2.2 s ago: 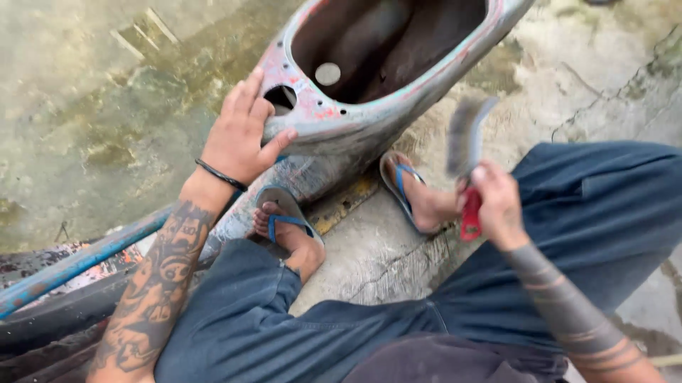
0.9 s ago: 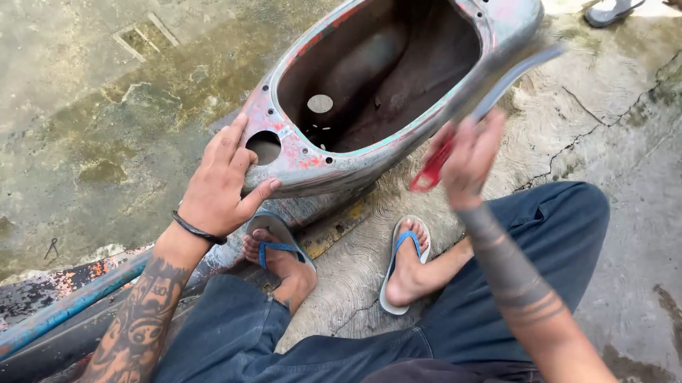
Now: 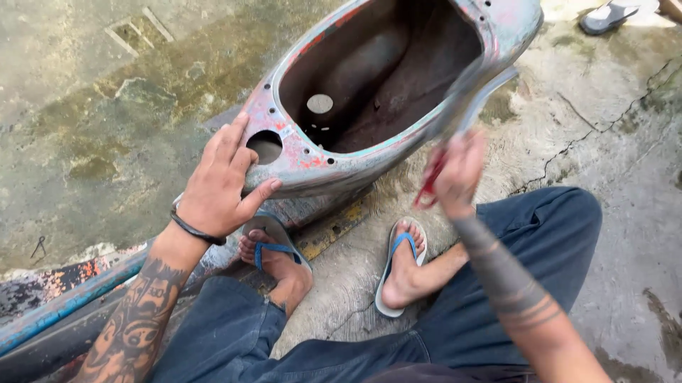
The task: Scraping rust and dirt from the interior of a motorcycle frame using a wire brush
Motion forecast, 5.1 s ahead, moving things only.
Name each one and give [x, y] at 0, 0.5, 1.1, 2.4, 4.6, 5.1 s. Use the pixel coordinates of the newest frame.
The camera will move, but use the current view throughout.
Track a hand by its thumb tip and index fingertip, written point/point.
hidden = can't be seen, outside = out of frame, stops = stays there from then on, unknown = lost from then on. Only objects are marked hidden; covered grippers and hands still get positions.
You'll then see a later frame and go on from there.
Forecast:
red-handled wire brush: [460, 122] [458, 137] [518, 92] [504, 157] [486, 85] [440, 121]
right hand: [448, 149]/[442, 147] [445, 160]/[436, 173] [501, 110]/[494, 116] [500, 174]/[487, 175] [490, 124]/[486, 117] [446, 139]/[441, 122]

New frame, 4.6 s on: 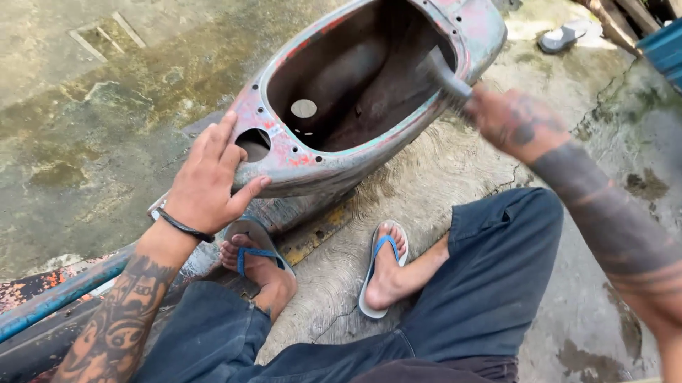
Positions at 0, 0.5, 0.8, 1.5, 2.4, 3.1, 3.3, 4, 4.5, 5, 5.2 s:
red-handled wire brush: [460, 89] [420, 122] [391, 148] [278, 124] [370, 158] [417, 145] [445, 138] [368, 137] [301, 136] [272, 94] [343, 1]
rusty motorcycle frame with peeling paint: [286, 166] [283, 168] [279, 167] [271, 172] [285, 166] [280, 168] [277, 167] [277, 161] [276, 163] [276, 180] [273, 179]
left hand: [264, 182]/[242, 159] [268, 181]/[240, 160] [268, 182]/[240, 160] [236, 202]/[193, 150] [219, 221]/[210, 211] [220, 223]/[209, 211] [220, 223]/[208, 212] [220, 221]/[208, 213] [220, 221]/[214, 206] [223, 222]/[220, 208] [221, 218]/[219, 205]
right hand: [465, 125]/[461, 119] [425, 139]/[420, 124] [400, 161]/[405, 153] [293, 128]/[301, 119] [386, 169]/[394, 155] [425, 153]/[433, 141] [453, 148]/[460, 139] [577, 43]/[578, 17] [318, 122]/[307, 123] [281, 87]/[281, 85] [345, 10]/[348, 2]

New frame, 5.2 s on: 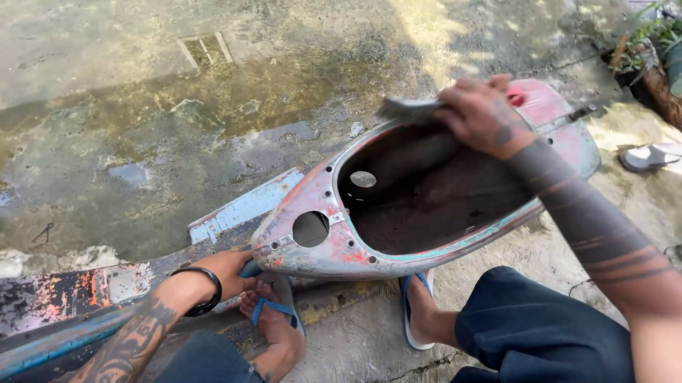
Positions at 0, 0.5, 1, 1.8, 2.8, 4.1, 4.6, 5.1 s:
red-handled wire brush: [435, 106] [437, 101] [419, 104] [414, 93] [434, 94] [411, 117] [416, 117] [420, 112]
right hand: [434, 115]/[440, 108] [428, 110]/[435, 105] [412, 110]/[420, 108] [406, 100]/[418, 99] [433, 101]/[447, 104] [410, 123]/[414, 120] [410, 119]/[416, 125] [421, 114]/[427, 117]

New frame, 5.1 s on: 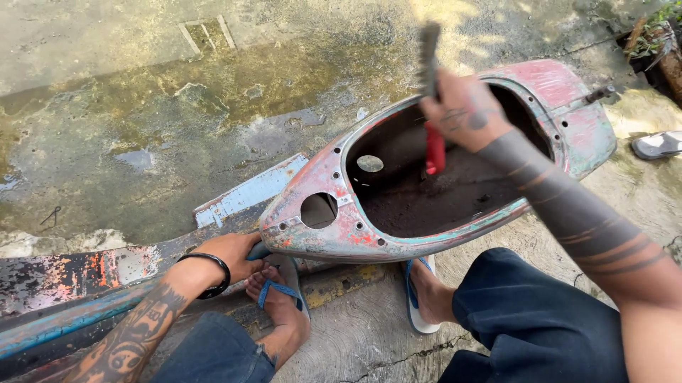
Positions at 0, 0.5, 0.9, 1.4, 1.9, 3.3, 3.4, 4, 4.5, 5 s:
red-handled wire brush: [429, 91] [421, 92] [418, 97] [433, 94] [424, 100] [425, 98] [413, 105] [423, 97] [431, 86] [413, 99]
right hand: [431, 94]/[436, 97] [419, 99]/[432, 97] [419, 102]/[428, 101] [425, 104]/[437, 103] [415, 108]/[428, 116] [423, 96]/[440, 104] [413, 102]/[428, 109] [416, 96]/[429, 103] [424, 92]/[436, 100] [414, 98]/[426, 102]

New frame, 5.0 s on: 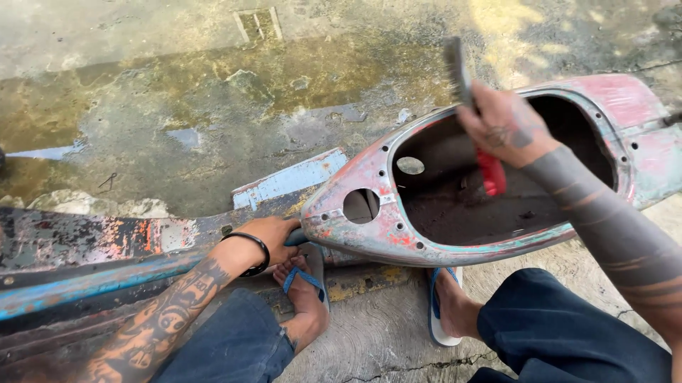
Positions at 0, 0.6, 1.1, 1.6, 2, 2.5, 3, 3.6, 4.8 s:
red-handled wire brush: [468, 102] [475, 95] [474, 95] [465, 103] [507, 111] [418, 209] [457, 250] [427, 246] [601, 209]
rusty motorcycle frame with peeling paint: [350, 227] [350, 226] [350, 227] [351, 228] [347, 219] [348, 213] [354, 213] [365, 215] [365, 239]
left hand: [296, 248]/[299, 227] [294, 249]/[297, 229] [294, 248]/[300, 226] [295, 248]/[299, 230] [300, 249]/[301, 223] [299, 247]/[294, 228] [302, 249]/[299, 225] [303, 248]/[296, 226] [379, 259]/[383, 229]
right hand: [470, 102]/[481, 107] [463, 104]/[475, 103] [463, 99]/[473, 103] [450, 112]/[459, 118] [498, 116]/[502, 122] [425, 219]/[427, 206] [465, 262]/[469, 249] [433, 257]/[449, 247] [602, 228]/[609, 222]

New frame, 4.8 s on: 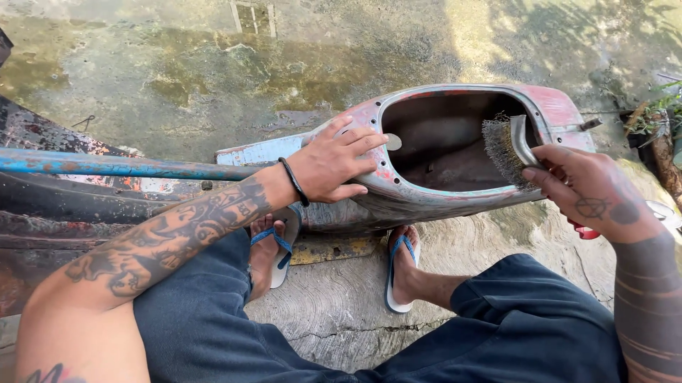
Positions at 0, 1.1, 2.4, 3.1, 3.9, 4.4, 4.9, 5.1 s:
red-handled wire brush: [530, 162] [516, 163] [513, 163] [511, 161] [505, 161] stops
right hand: [529, 175]/[534, 174] [514, 172]/[518, 167] [511, 172]/[515, 169] [511, 172]/[513, 167] [503, 172]/[507, 167] stops

